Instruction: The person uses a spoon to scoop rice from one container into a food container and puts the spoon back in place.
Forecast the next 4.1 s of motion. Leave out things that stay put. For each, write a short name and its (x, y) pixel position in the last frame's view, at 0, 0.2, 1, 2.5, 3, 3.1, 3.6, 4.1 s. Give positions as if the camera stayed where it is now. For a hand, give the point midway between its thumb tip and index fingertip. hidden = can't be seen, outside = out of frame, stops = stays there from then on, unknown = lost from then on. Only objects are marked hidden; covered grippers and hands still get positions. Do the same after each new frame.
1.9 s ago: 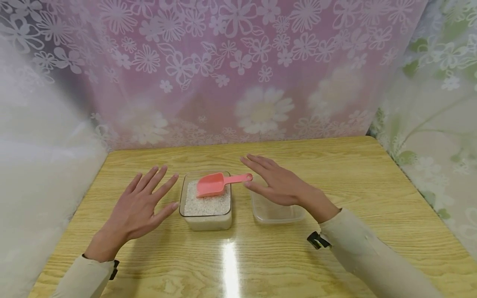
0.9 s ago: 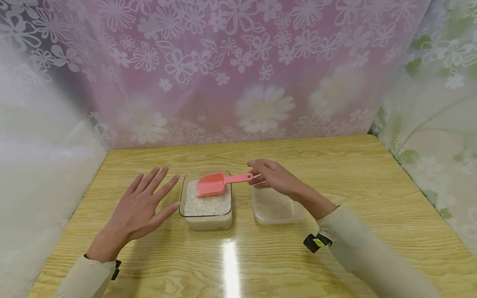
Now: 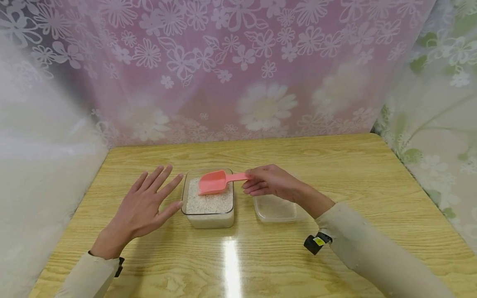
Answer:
pink plastic scoop: (221, 181) (220, 181) (221, 181) (221, 171) (224, 171) stops
right hand: (250, 177) (249, 177) (249, 176) (242, 159) (243, 150) (243, 149) stops

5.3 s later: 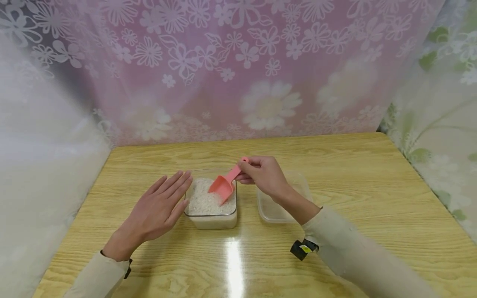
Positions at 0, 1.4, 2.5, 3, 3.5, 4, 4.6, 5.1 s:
pink plastic scoop: (226, 184) (224, 186) (226, 180) (228, 178) (232, 174) (245, 169) (278, 168) (301, 176)
right hand: (242, 166) (243, 168) (254, 163) (256, 162) (260, 158) (274, 154) (307, 155) (330, 165)

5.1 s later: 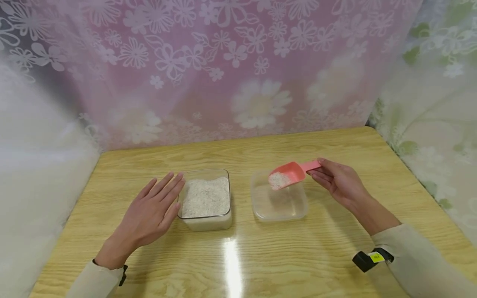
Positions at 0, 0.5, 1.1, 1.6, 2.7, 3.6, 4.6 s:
pink plastic scoop: (293, 173) (291, 177) (283, 175) (279, 176) (278, 178) (278, 187) (285, 190)
right hand: (321, 161) (320, 165) (309, 161) (304, 160) (303, 159) (299, 166) (301, 168)

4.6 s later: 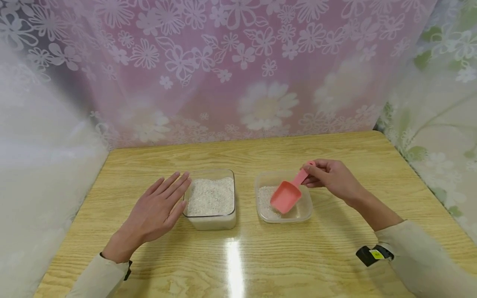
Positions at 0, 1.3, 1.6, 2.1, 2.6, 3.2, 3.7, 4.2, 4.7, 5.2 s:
pink plastic scoop: (290, 192) (273, 164) (250, 163) (230, 169) (224, 180) (224, 182) (225, 183) (224, 180) (231, 173) (250, 166)
right hand: (307, 170) (300, 143) (276, 142) (251, 149) (238, 164) (240, 166) (244, 165) (250, 161) (258, 156) (276, 151)

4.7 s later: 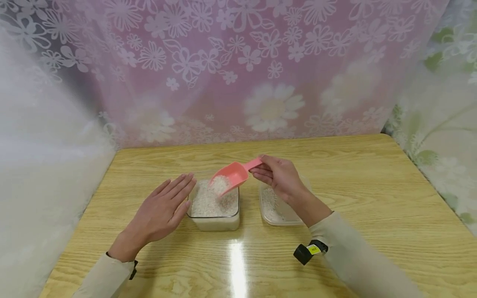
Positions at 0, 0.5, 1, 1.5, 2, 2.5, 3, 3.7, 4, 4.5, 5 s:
pink plastic scoop: (236, 175) (255, 168) (276, 166) (297, 170) (304, 174) (305, 177) (304, 178) stops
right hand: (263, 158) (281, 153) (302, 153) (323, 159) (332, 165) (332, 166) (331, 168) (329, 167) stops

